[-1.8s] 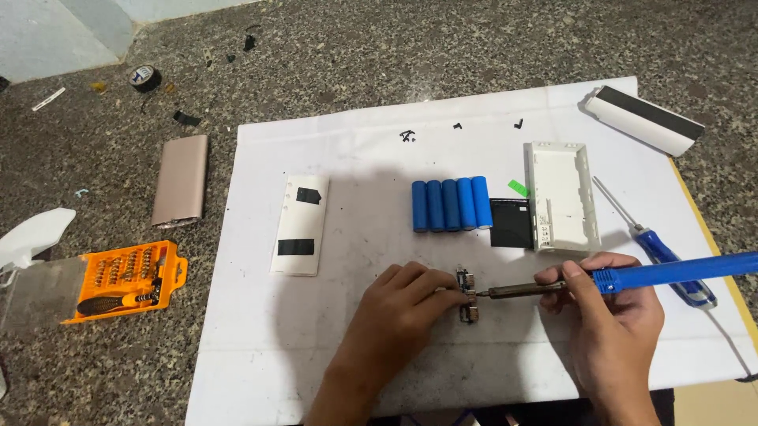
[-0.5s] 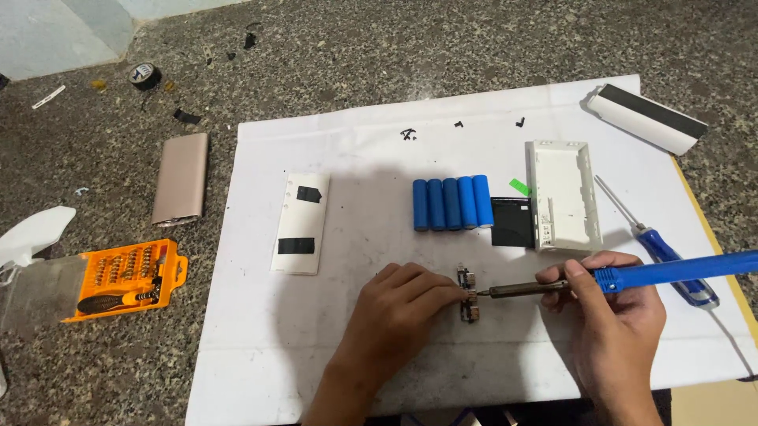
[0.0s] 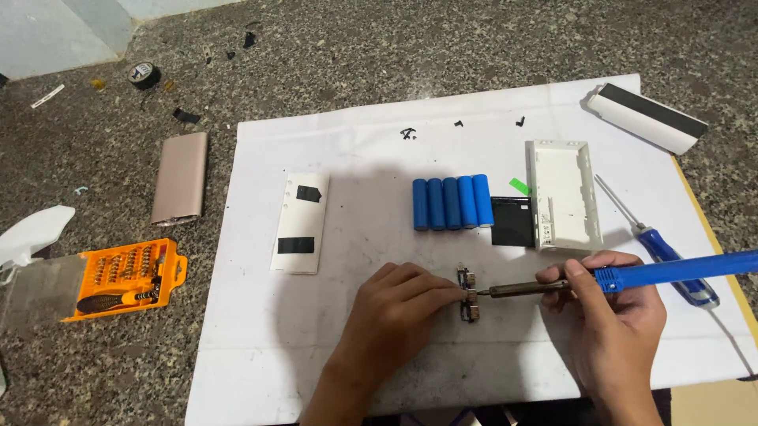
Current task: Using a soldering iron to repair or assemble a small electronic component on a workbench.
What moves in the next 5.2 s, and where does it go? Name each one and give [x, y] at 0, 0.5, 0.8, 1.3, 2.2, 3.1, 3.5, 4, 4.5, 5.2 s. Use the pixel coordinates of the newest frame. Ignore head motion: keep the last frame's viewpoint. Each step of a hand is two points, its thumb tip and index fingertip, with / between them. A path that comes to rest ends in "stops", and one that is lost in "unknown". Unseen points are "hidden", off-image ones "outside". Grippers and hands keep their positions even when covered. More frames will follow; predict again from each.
left hand: [448, 295]/[465, 292] [440, 292]/[463, 296] [443, 295]/[464, 295] [446, 295]/[463, 292] [442, 292]/[461, 293] [444, 294]/[463, 296] [447, 293]/[464, 297] [442, 295]/[463, 297] [431, 283]/[442, 274] [480, 329]/[472, 267]

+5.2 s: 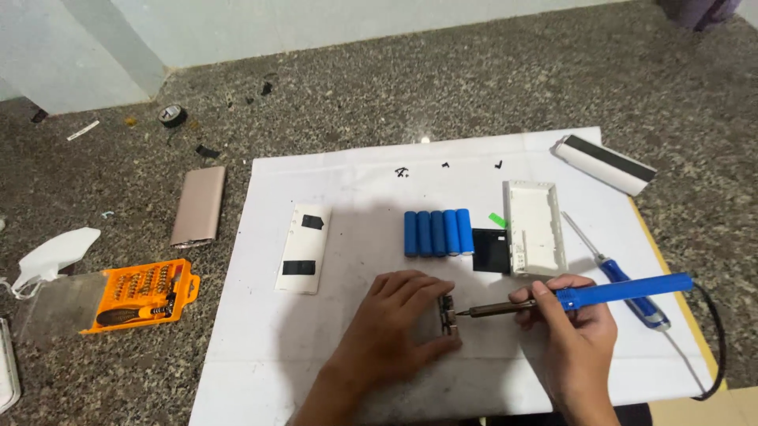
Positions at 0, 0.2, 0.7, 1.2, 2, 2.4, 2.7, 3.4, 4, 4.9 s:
small circuit board with USB ports: [448, 316] [432, 300] [372, 255] stops
blue cylindrical battery: [465, 231] [465, 231] [465, 231] [465, 229] [425, 310] [425, 302] [424, 308] [424, 308] [428, 308] [432, 304]
left hand: [458, 341]/[451, 287] [443, 333]/[431, 270] [393, 277]/[374, 214] [468, 262]/[475, 195] [414, 345]/[440, 279] [431, 322]/[436, 270] [408, 320]/[431, 278] [415, 320]/[433, 283] [415, 314]/[437, 288] [414, 311]/[440, 290]

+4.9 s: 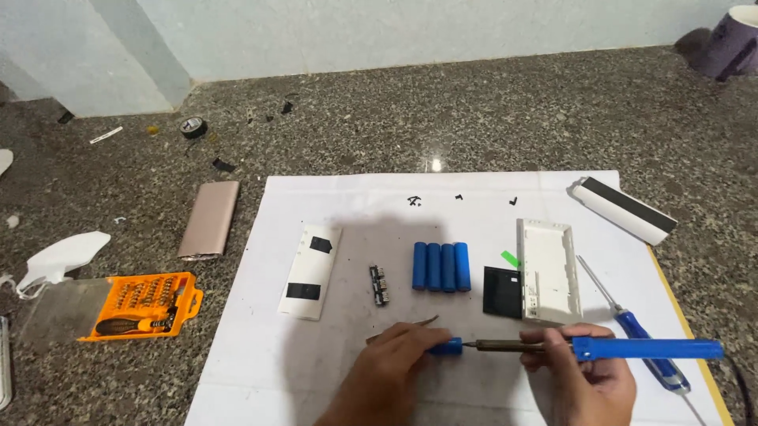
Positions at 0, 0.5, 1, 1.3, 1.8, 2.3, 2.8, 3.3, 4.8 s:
left hand: [419, 352]/[449, 333] [421, 358]/[452, 328] [421, 351]/[447, 328] [409, 352]/[416, 307] [377, 342]/[393, 313] [357, 347]/[385, 322] [380, 346]/[391, 328] [386, 348]/[401, 332] [395, 348]/[404, 333]

